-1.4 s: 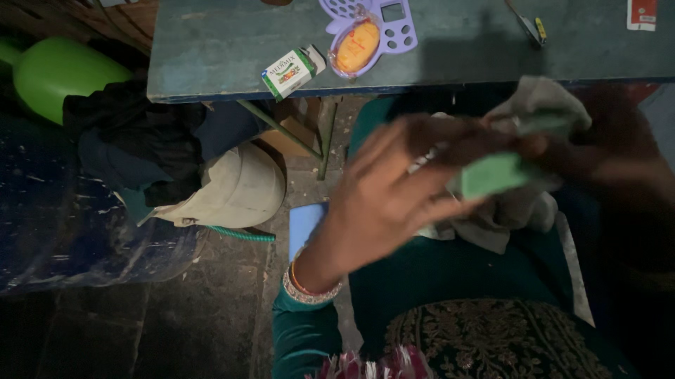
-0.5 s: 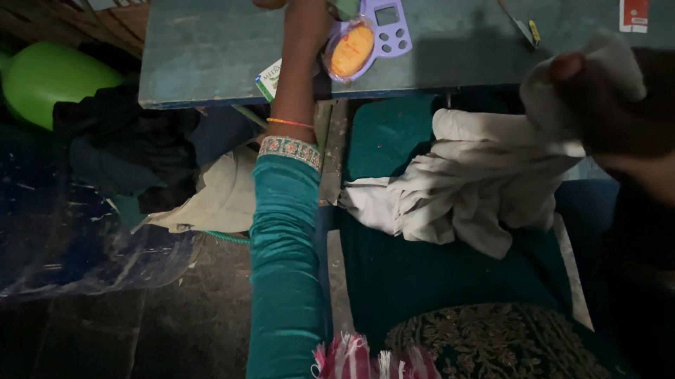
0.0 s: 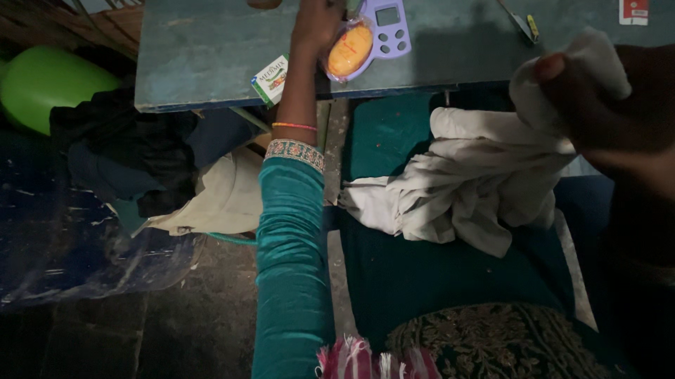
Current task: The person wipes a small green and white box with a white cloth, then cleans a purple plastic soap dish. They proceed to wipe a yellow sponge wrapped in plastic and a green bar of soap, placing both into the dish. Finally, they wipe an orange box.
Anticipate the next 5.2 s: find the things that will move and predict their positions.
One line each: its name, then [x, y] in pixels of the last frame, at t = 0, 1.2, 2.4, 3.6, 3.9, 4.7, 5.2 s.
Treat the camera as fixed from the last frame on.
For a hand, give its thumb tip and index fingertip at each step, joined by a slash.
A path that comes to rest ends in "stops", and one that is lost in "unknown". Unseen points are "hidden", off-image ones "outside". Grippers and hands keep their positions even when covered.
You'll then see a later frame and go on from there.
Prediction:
green bar of soap: [352, 5] [323, 15] stops
white cloth: [485, 168] [484, 166] [493, 155] [398, 201] [468, 136] [454, 142] [454, 152]
yellow oval soap in clear plastic: [349, 51] [354, 44] [392, 70] [477, 211] [562, 182] [532, 167] [566, 148]
left hand: [339, 4]/outside [372, 65]/[347, 23] [348, 65]/[379, 19] [448, 265]/[443, 144] [552, 246]/[515, 159] [510, 184]/[517, 135] [541, 228]/[539, 187]
right hand: [558, 89]/[554, 83] [594, 72]/[591, 53] [600, 79]/[610, 57] [539, 114]/[556, 69] [533, 112]/[552, 61] [516, 127]/[539, 57] [532, 125]/[543, 48]

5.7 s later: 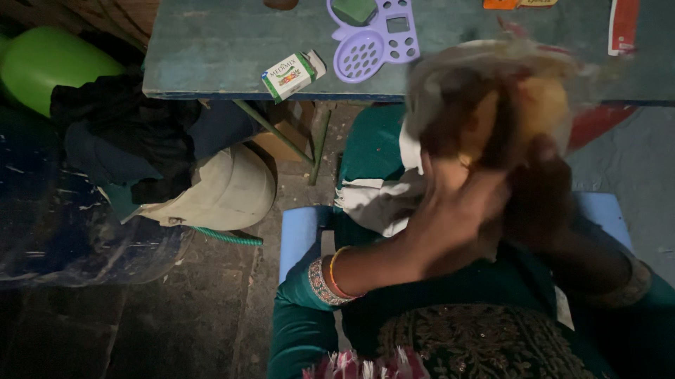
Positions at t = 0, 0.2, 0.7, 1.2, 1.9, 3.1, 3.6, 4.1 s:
white cloth: [422, 163] [418, 163] [482, 218] [491, 209] [479, 147] [499, 123] [471, 160] [506, 204]
yellow oval soap in clear plastic: [517, 118] [513, 103] [502, 121] [448, 142] [463, 139] [482, 151] [438, 116] [523, 151]
left hand: [509, 181]/[517, 142] [512, 168]/[489, 103] [521, 174]/[431, 62] [470, 140]/[463, 119] [482, 182]/[489, 156] [485, 164]/[467, 133] [456, 176]/[444, 150] [490, 177]/[506, 147]
right hand: [534, 152]/[478, 97] [522, 127]/[474, 91] [501, 149]/[560, 90] [504, 140]/[503, 118] [471, 176]/[508, 64] [473, 147]/[482, 101] [446, 169]/[437, 134] [574, 83]/[560, 51]

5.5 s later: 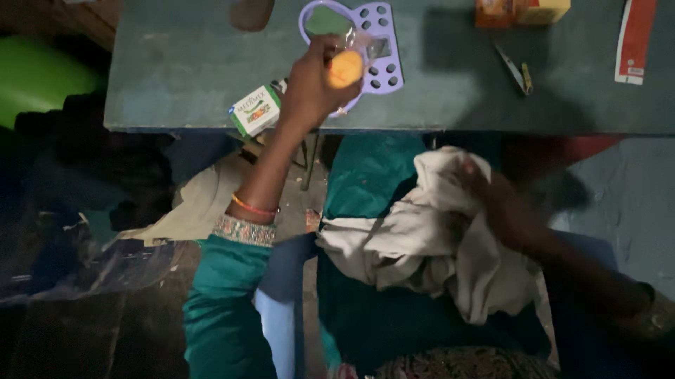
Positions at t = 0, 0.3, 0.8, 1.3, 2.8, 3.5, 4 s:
white cloth: [443, 237] [439, 244] [458, 230] [444, 196] [447, 221] [445, 199] [445, 202]
yellow oval soap in clear plastic: [343, 71] [343, 80] [370, 84] [365, 88] stops
purple butterfly-shaped soap dish: [359, 51] [359, 51] [379, 45] [411, 40] [418, 54] [400, 57] [400, 55]
left hand: [361, 84]/[340, 43] [356, 91]/[346, 60] [390, 107]/[361, 55] [403, 116]/[364, 71] [412, 130]/[378, 87] [387, 121]/[394, 99] [387, 117]/[394, 108]
right hand: [474, 172]/[458, 173] [461, 184]/[446, 198] [503, 162]/[506, 165] [403, 112]/[406, 74] [452, 156]/[435, 156] [425, 138]/[412, 106] [436, 130]/[428, 95]

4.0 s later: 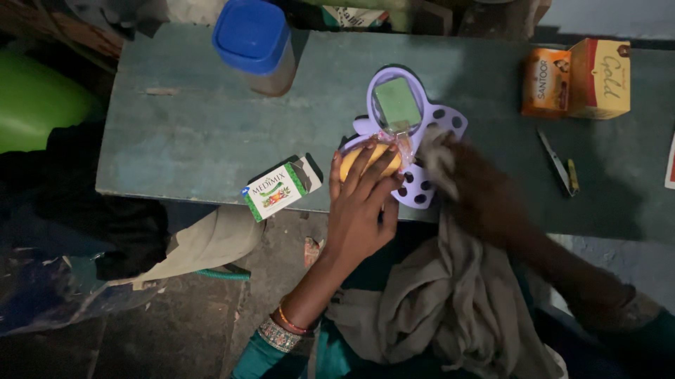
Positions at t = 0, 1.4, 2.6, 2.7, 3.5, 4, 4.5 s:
white cloth: [448, 290] [464, 281] [444, 290] [446, 290] [442, 302] [439, 306] [443, 300]
purple butterfly-shaped soap dish: [408, 143] [407, 144] [401, 163] [401, 162] [399, 163] [381, 162] [384, 161]
left hand: [388, 195]/[396, 187] [390, 199]/[397, 182] [421, 211]/[412, 186] [421, 211]/[412, 186] [421, 213]/[412, 189] [388, 200]/[388, 193] [391, 202]/[391, 194]
right hand: [443, 200]/[436, 162] [464, 139]/[462, 106] [459, 186]/[452, 150] [454, 191]/[448, 155] [448, 206]/[438, 167] [441, 229]/[433, 187] [448, 205]/[442, 169]

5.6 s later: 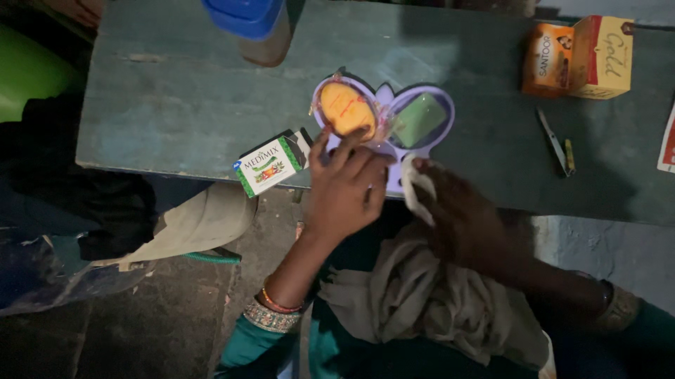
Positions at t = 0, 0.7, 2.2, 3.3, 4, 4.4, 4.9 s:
purple butterfly-shaped soap dish: [378, 142] [376, 146] [375, 122] [372, 112] [381, 122] stops
green and white Medimix box: [270, 164] [270, 164] [294, 153] [299, 116] stops
left hand: [383, 174]/[390, 162] [407, 183]/[394, 157] [381, 188]/[393, 173] [406, 188]/[401, 165] [399, 178]/[392, 170] [389, 174]/[389, 138] [382, 184]/[389, 140]
right hand: [419, 223]/[415, 186] [438, 203]/[432, 161] [455, 182]/[451, 148] [437, 208]/[425, 180] [440, 208]/[432, 186] [428, 216]/[415, 176] [418, 223]/[408, 189]

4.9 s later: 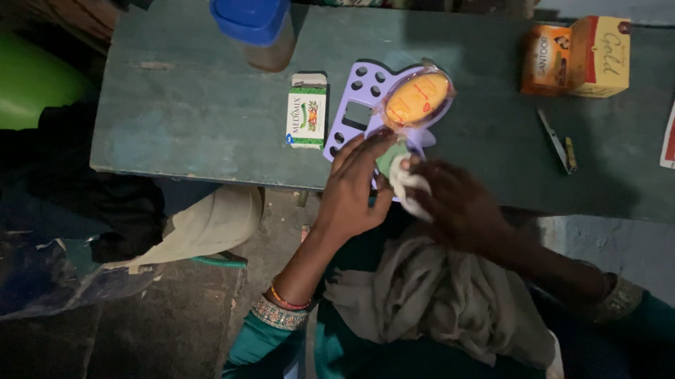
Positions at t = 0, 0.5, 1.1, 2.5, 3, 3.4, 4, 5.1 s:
white cloth: [438, 290] [441, 289] [438, 290] [465, 288] [461, 290] [446, 273] [440, 282] [447, 295]
purple butterfly-shaped soap dish: [382, 124] [384, 126] [386, 127] [337, 95] stops
orange Santoor soap box: [547, 60] [547, 60] [547, 60] [547, 60] [547, 60] [547, 60] [486, 66] [414, 205]
left hand: [383, 183]/[390, 140] [383, 182]/[391, 141] [414, 203]/[413, 153] [460, 227]/[474, 205] [500, 202]/[489, 195] [520, 91]/[548, 51] [501, 100]/[493, 45] [388, 178]/[408, 173]
right hand: [419, 222]/[409, 189] [438, 220]/[429, 175] [441, 218]/[431, 186] [515, 226]/[499, 205] [525, 235]/[519, 200] [536, 231]/[528, 220] [463, 262]/[469, 245] [453, 225]/[458, 196]

